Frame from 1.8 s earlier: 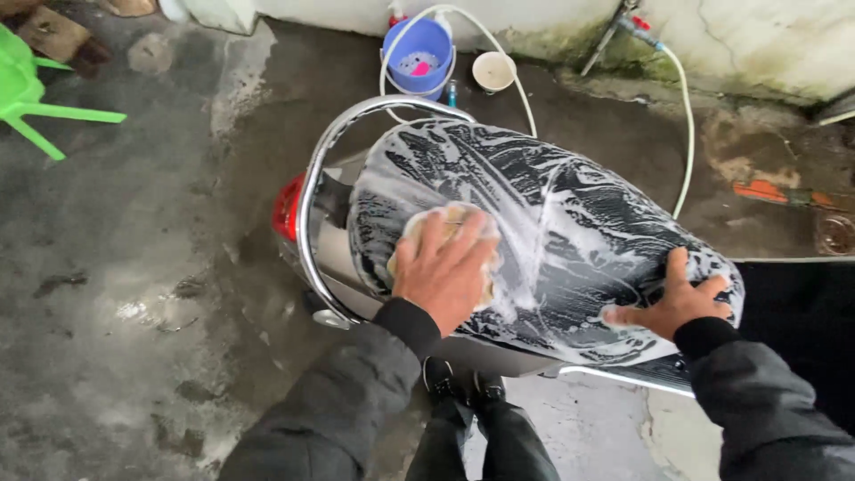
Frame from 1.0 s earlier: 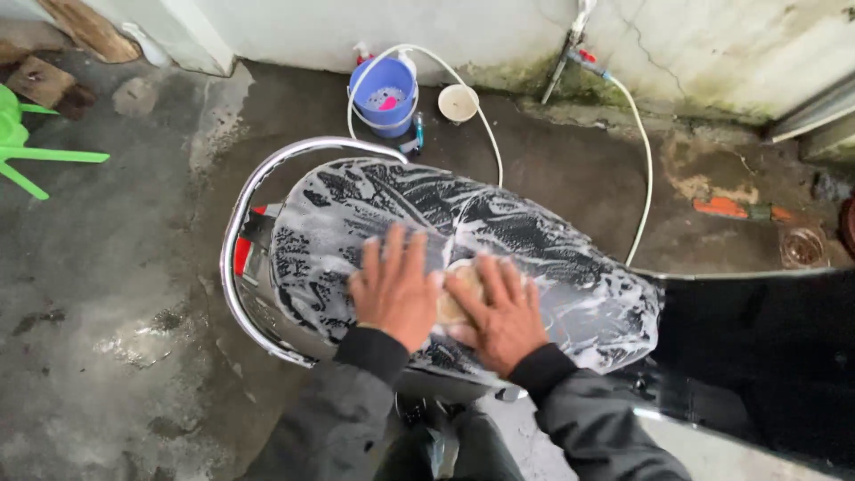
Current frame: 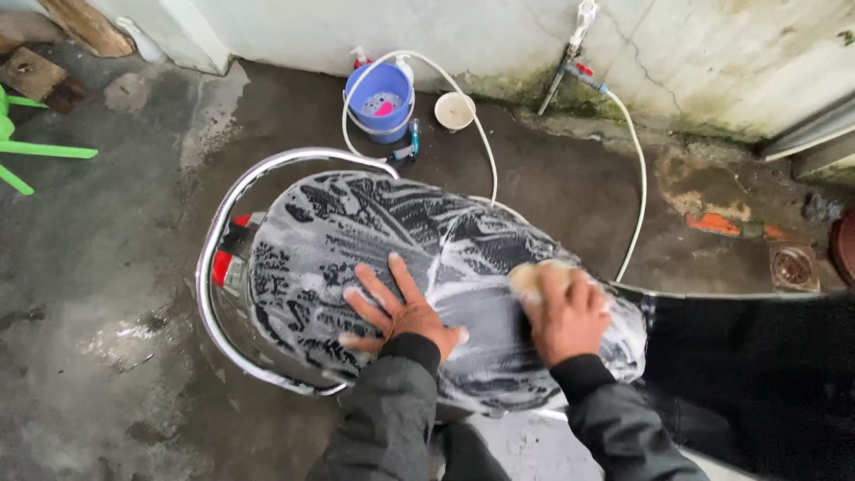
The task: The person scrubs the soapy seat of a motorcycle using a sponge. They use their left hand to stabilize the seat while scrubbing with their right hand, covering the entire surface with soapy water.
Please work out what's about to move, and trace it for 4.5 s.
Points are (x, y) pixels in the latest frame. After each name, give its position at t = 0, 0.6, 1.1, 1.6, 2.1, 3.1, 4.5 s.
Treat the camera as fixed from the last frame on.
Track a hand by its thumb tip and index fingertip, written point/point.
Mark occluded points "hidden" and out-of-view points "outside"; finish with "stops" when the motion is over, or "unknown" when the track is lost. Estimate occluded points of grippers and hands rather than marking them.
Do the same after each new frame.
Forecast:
soapy yellow sponge: (537, 283) (471, 227) (374, 198) (349, 179) (494, 224) (609, 306) (545, 295)
left hand: (463, 326)/(390, 259) (461, 324)/(389, 255) (456, 318)/(388, 254) (451, 323)/(393, 260) (470, 323)/(387, 252) (459, 300)/(387, 256) (461, 306)/(389, 257)
right hand: (538, 298)/(552, 271) (474, 242)/(475, 214) (376, 212)/(374, 189) (355, 202)/(351, 175) (491, 238)/(498, 216) (596, 313)/(619, 291) (526, 331)/(543, 285)

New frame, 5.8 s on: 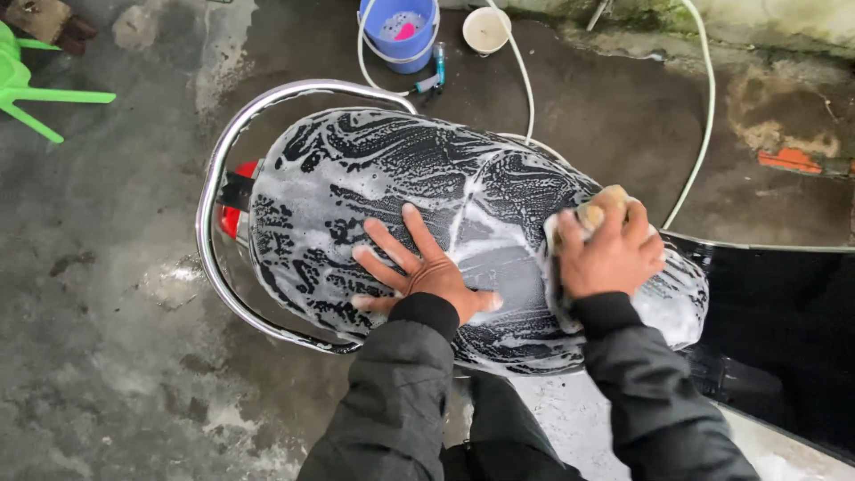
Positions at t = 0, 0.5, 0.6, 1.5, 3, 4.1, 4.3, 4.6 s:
soapy yellow sponge: (594, 224) (505, 165) (501, 157) (325, 144) (481, 128) (305, 115) (359, 96) (473, 119)
left hand: (498, 292)/(404, 211) (498, 295)/(400, 209) (495, 294)/(399, 208) (439, 266)/(406, 219) (483, 291)/(400, 212) (449, 274)/(416, 229) (469, 284)/(401, 217) (494, 301)/(400, 212)
right hand: (558, 221)/(598, 197) (483, 181)/(506, 147) (476, 174)/(503, 142) (326, 170)/(319, 119) (452, 163)/(480, 126) (291, 161)/(291, 125) (345, 140)/(339, 87) (438, 132)/(466, 106)

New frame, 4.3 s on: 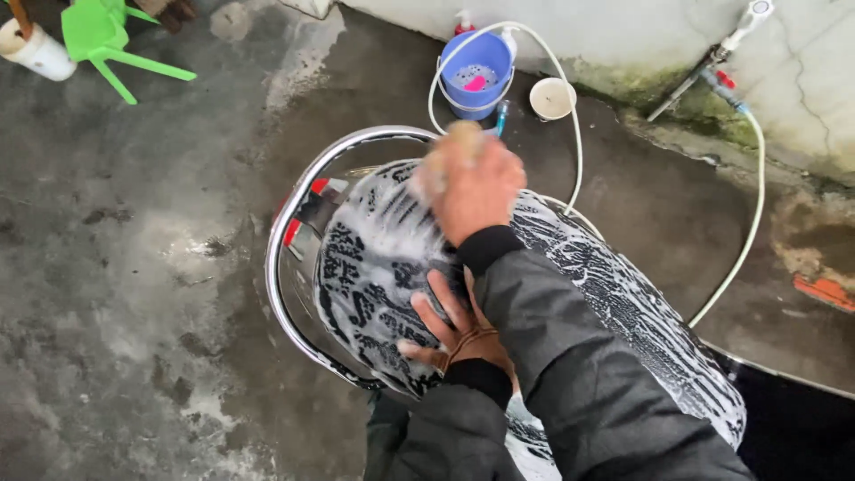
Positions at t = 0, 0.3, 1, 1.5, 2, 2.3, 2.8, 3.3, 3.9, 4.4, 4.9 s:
soapy yellow sponge: (452, 156) (552, 202) (639, 267) (660, 311) (648, 346) (668, 361) (691, 373) (722, 386) (679, 364) (623, 354) (584, 352)
left hand: (514, 358)/(467, 278) (545, 386)/(469, 274) (555, 368)/(470, 275) (540, 341)/(471, 274) (540, 357)/(470, 277) (541, 359)/(469, 278) (542, 358)/(473, 276) (540, 358)/(473, 278) (542, 360)/(475, 281) (534, 333)/(473, 279) (544, 367)/(513, 302)
right hand: (427, 191)/(437, 145) (516, 205)/(549, 189) (598, 270)/(640, 259) (625, 322)/(665, 304) (630, 354)/(673, 338) (643, 369)/(683, 348) (668, 377)/(711, 376) (682, 372)/(731, 374) (635, 359)/(681, 347) (590, 370)/(622, 338) (553, 387)/(596, 328)

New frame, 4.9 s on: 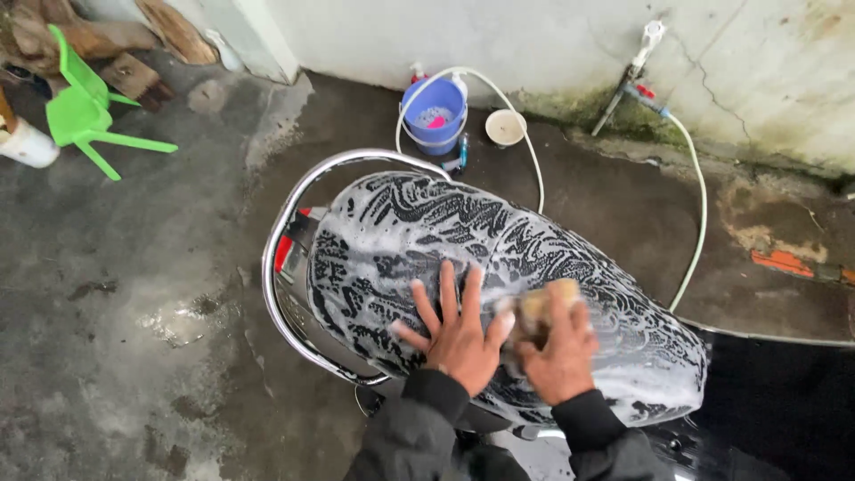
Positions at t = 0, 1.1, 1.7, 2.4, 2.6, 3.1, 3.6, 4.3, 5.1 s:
soapy yellow sponge: (545, 309) (387, 242) (346, 250) (329, 277) (353, 267) (376, 277) (422, 305) (444, 312) (486, 332)
left hand: (504, 310)/(474, 267) (400, 261)/(389, 214) (359, 278)/(351, 230) (356, 304)/(334, 260) (373, 299)/(358, 255) (383, 317)/(390, 271) (411, 336)/(439, 295) (427, 339)/(459, 305) (480, 376)/(510, 345)
right hand: (524, 345)/(552, 286) (487, 355)/(554, 284) (491, 356)/(555, 285) (489, 356)/(554, 284) (492, 354)/(557, 286) (487, 354)/(554, 283) (488, 352)/(554, 283) (485, 353)/(554, 282) (478, 413)/(515, 314)

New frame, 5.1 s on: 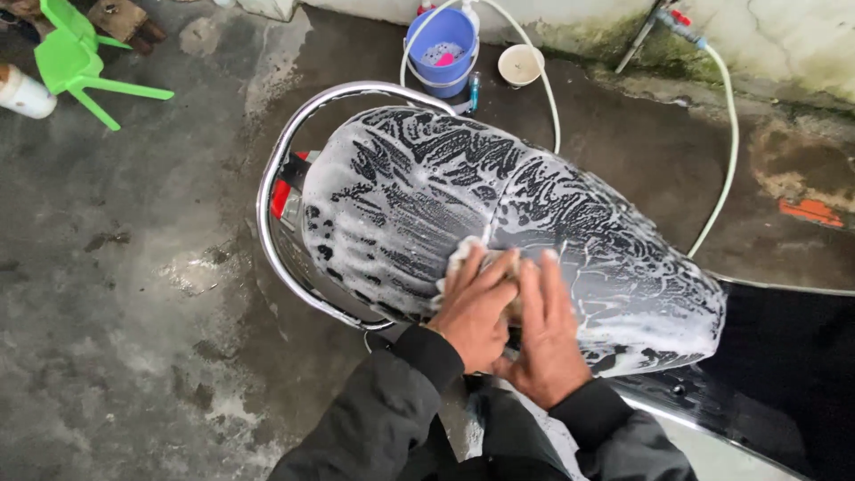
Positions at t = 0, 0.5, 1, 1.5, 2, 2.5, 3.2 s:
soapy yellow sponge: (494, 281) (622, 295) (630, 303) (678, 310) (615, 320) (648, 321) (691, 289)
left hand: (487, 325)/(520, 293) (476, 311)/(469, 253) (531, 351)/(516, 269) (520, 349)/(525, 276) (535, 351)/(531, 276) (549, 353)/(536, 275) (560, 360)/(534, 274)
right hand: (484, 360)/(527, 261) (598, 329)/(618, 290) (606, 325)/(640, 294) (638, 333)/(671, 306) (609, 351)/(629, 317) (639, 359)/(668, 321) (667, 326)/(688, 285)

